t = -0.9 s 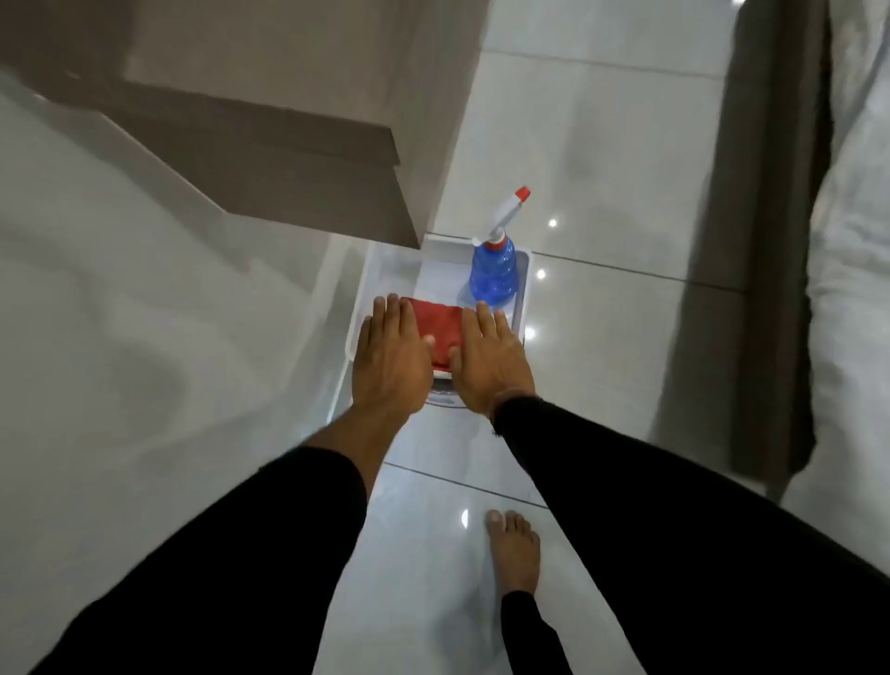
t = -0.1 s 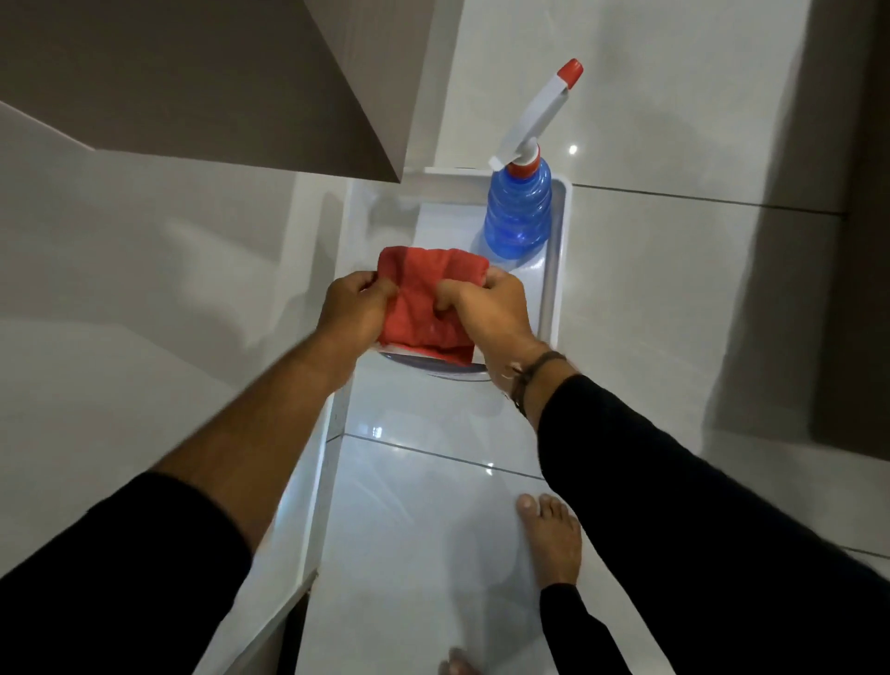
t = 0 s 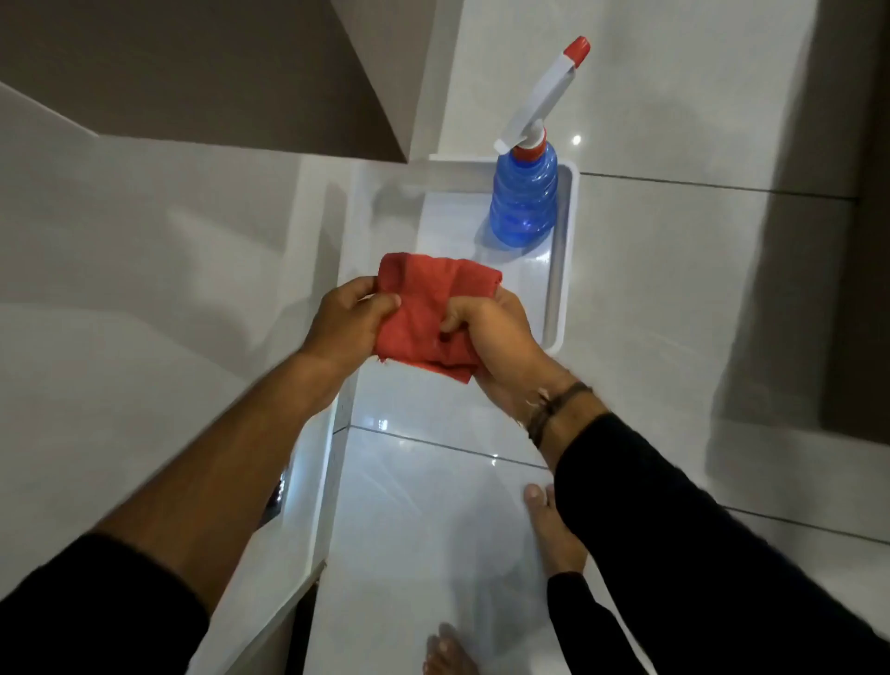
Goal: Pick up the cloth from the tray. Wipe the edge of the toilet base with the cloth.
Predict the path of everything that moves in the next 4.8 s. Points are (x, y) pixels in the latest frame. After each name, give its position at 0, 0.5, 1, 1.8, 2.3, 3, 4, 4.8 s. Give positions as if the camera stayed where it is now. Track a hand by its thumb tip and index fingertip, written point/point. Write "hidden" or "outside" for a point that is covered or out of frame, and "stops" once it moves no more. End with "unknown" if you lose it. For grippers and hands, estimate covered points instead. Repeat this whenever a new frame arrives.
red cloth: (434, 313) (403, 455) (356, 408) (347, 430) (340, 490) (340, 472) (327, 532) (331, 511)
left hand: (390, 307)/(402, 300) (337, 443)/(331, 393) (324, 426)/(325, 383) (324, 429)/(328, 389) stops
right hand: (438, 335)/(430, 302) (402, 453)/(405, 431) (341, 421)/(350, 393) (326, 443)/(341, 409) (314, 509)/(339, 474) (318, 498)/(342, 460) (303, 564)/(331, 523) (305, 543)/(334, 501)

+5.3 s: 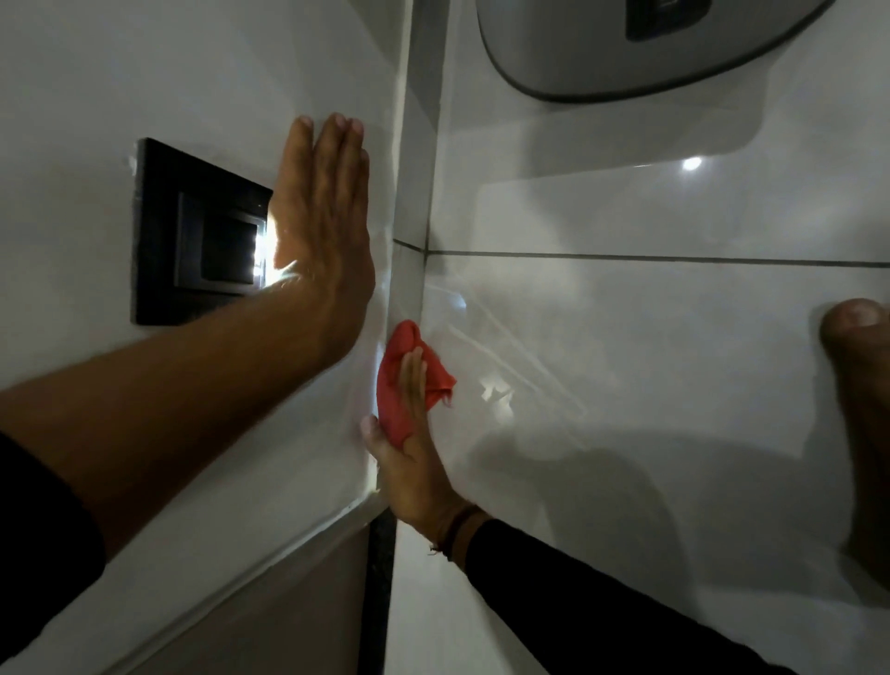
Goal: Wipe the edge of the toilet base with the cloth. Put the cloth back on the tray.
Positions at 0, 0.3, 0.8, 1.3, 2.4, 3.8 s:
red cloth: (407, 379) (410, 377) (405, 456) (418, 312) (435, 172) outside
right hand: (362, 411)/(415, 352) (370, 411)/(413, 351) (367, 499)/(410, 432) (377, 359)/(420, 302) (393, 200)/(437, 152) outside

